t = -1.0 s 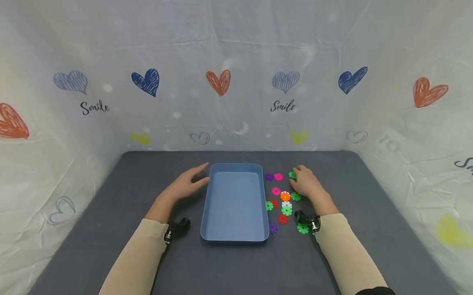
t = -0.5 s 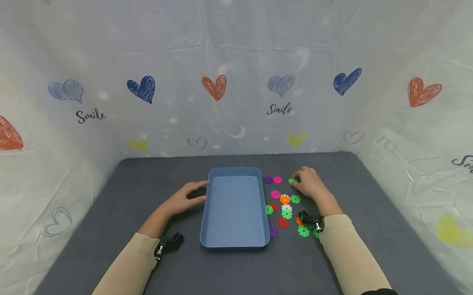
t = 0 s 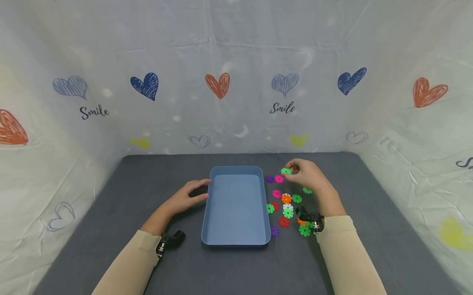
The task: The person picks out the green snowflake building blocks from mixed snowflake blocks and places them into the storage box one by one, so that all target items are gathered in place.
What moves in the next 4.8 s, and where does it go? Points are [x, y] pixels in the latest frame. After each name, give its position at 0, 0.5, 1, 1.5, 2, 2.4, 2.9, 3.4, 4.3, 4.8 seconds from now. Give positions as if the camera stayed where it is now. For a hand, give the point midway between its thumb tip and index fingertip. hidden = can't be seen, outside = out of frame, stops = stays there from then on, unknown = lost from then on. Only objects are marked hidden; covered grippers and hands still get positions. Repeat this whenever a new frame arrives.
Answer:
green snowflake block: [286, 171] [259, 182] [230, 205] [214, 227] [214, 238] stops
right hand: [283, 173] [257, 187] [228, 209] [210, 230] [210, 240] [213, 236] [237, 201] [286, 167] [308, 184] [304, 188]

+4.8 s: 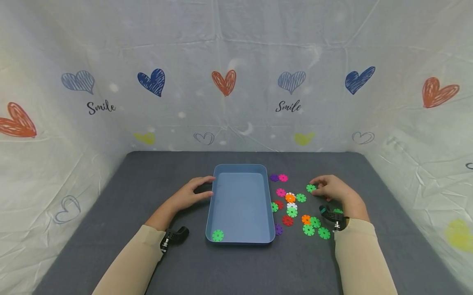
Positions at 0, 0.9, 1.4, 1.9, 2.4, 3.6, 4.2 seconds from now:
green snowflake block: [311, 188] [290, 156] [258, 166] [222, 200] [217, 217] [218, 222] [218, 222]
right hand: [309, 188] [288, 158] [256, 168] [220, 200] [213, 218] [223, 202] [270, 171]

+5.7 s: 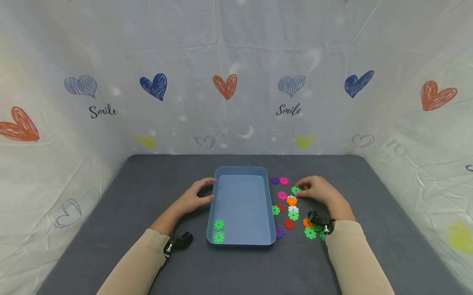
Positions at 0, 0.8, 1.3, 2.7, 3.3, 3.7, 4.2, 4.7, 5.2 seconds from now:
green snowflake block: [296, 190] [277, 166] [257, 169] [218, 200] [221, 212] stops
right hand: [294, 191] [275, 169] [255, 171] [216, 204] [217, 214] [217, 201] [263, 180] [275, 211] [274, 212]

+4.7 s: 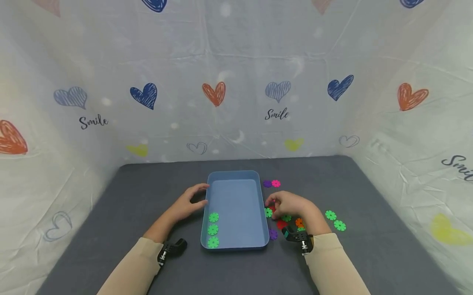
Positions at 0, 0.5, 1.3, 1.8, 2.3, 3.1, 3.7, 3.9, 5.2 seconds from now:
green snowflake block: [268, 212] [268, 210] [250, 181] [216, 185] [215, 199] [215, 206] stops
green snowflake block: [286, 218] [286, 218] [286, 218] [286, 218] [286, 218] [286, 218] [286, 218] [286, 218] [275, 198]
right hand: [267, 212] [266, 213] [248, 182] [214, 187] [212, 201] [214, 201] [248, 197] [266, 203] [275, 200]

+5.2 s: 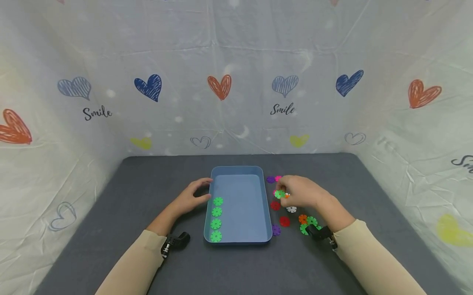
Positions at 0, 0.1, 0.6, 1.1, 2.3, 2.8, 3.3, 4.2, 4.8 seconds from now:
green snowflake block: [279, 194] [276, 189] [244, 172] [225, 181] [219, 192] stops
green snowflake block: [312, 221] [312, 221] [312, 221] [312, 221] [312, 221] [312, 221] [312, 221] [300, 184] [257, 193]
right hand: [280, 197] [275, 191] [243, 174] [223, 181] [229, 184] [268, 196] [306, 217] [294, 184] [253, 195]

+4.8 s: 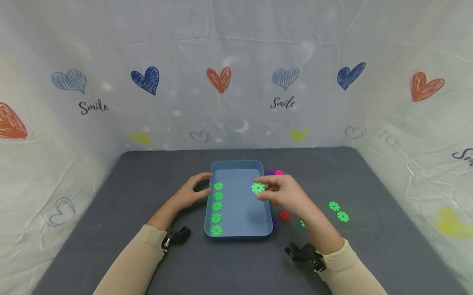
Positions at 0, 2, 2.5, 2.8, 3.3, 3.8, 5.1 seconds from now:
green snowflake block: [258, 188] [232, 232] stops
green snowflake block: [304, 223] [304, 223] [304, 223] [304, 223] [307, 223] [296, 196] [227, 223]
left hand: [210, 183] outside outside [257, 248] [210, 192] [213, 201] [212, 203]
right hand: [254, 190] [323, 90] [290, 99] [300, 191] [309, 226] [296, 201] [229, 216]

